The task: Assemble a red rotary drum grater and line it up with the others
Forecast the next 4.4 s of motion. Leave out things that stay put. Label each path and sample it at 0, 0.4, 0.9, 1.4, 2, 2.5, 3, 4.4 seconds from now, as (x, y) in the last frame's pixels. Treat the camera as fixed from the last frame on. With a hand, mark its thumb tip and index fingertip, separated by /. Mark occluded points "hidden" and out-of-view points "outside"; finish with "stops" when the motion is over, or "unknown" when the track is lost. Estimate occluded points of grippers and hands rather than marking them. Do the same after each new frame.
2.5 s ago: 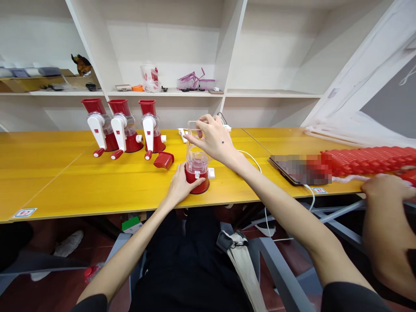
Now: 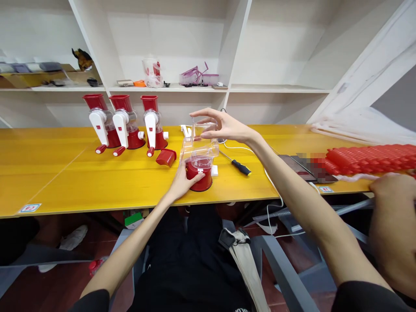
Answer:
clear plastic grater housing: (201, 146) (200, 148) (200, 150) (203, 152) (203, 153) (205, 153) (204, 152) (204, 148)
right hand: (201, 137)/(191, 120) (201, 126)/(188, 123) (200, 128)/(190, 119) (202, 138)/(191, 127) (204, 140)/(191, 128) (204, 139)/(190, 127) (205, 140)/(190, 120) (201, 143)/(192, 130)

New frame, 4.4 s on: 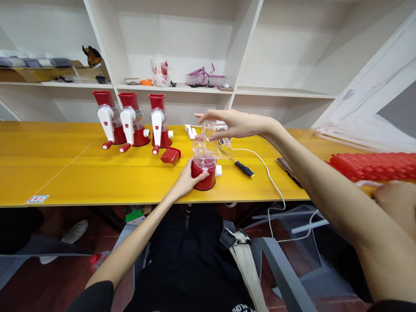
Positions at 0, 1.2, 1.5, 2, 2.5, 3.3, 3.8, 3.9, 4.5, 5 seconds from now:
right hand: (208, 142)/(200, 129) (202, 133)/(193, 120) (204, 135)/(204, 118) (204, 138)/(202, 121) stops

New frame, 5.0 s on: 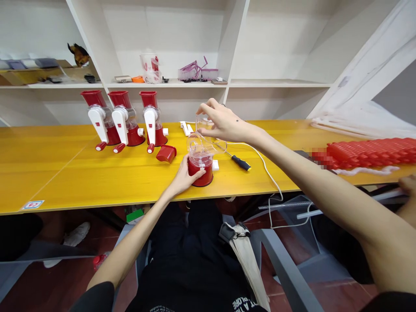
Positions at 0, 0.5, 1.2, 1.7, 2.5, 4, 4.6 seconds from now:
right hand: (198, 133)/(194, 118) (198, 132)/(195, 117) (203, 134)/(191, 117) (210, 136)/(193, 124) (198, 136)/(188, 128) (196, 138)/(185, 120) (200, 141)/(180, 128)

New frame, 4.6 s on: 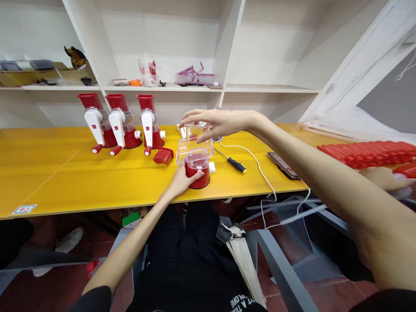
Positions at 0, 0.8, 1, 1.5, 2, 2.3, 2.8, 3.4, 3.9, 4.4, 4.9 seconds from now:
clear plastic grater housing: (196, 148) (196, 147) (197, 147) (199, 151) (198, 153) (201, 148) (199, 145) (202, 141) (203, 137) stops
red food pusher: (163, 156) (163, 156) (163, 156) (163, 156) (163, 156) (163, 156) (163, 156) (167, 154) (169, 159) (168, 121) (222, 85)
left hand: (203, 172)/(194, 157) (204, 172)/(194, 157) (203, 173)/(194, 160) (203, 173)/(194, 160) (203, 174)/(195, 159) (206, 178)/(195, 159) (201, 175)/(191, 158) (172, 154)/(161, 140) (171, 159)/(169, 155) (166, 116)/(156, 120) (219, 87)/(214, 89)
right hand: (197, 144)/(178, 131) (186, 140)/(187, 125) (186, 133)/(190, 121) (185, 124)/(194, 121) (178, 122)/(190, 121) (191, 143)/(190, 125) (187, 134)/(197, 119) (192, 134)/(193, 118) (229, 120)/(219, 126) (214, 138)/(210, 145) (212, 142)/(208, 147)

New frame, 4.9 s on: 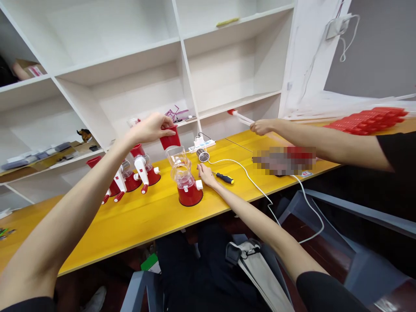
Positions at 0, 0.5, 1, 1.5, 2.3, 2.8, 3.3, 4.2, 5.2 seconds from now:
red food pusher: (170, 137) (173, 142) (174, 145) (174, 146) (174, 146) (173, 137) (173, 142) (177, 145) (172, 142)
left hand: (175, 134)/(174, 134) (178, 141)/(176, 140) (178, 145)/(177, 145) (179, 149)/(175, 151) (180, 145)/(172, 144) (175, 142)/(174, 128) (173, 147)/(179, 132) (188, 150)/(171, 136) (173, 145)/(181, 133)

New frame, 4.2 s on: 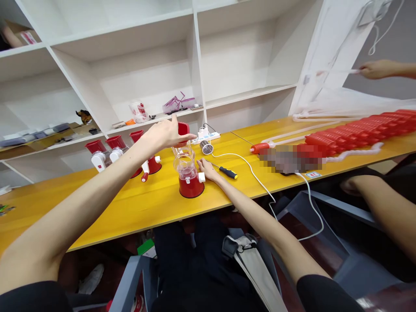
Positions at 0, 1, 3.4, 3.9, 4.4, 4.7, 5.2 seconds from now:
white crank with red grip: hidden hidden (177, 152) (172, 161) (166, 172) (162, 181) (177, 184)
white plastic crank cover: hidden hidden hidden hidden hidden (166, 177) (185, 181)
left hand: (193, 139)/(176, 123) (178, 132)/(186, 120) (182, 153)/(178, 148) unknown
right hand: (197, 161)/(199, 166) (197, 160)/(199, 165) (208, 138)/(211, 145) (211, 143)/(212, 150) (225, 140)/(225, 149) (189, 172)/(192, 177) (184, 175)/(187, 178)

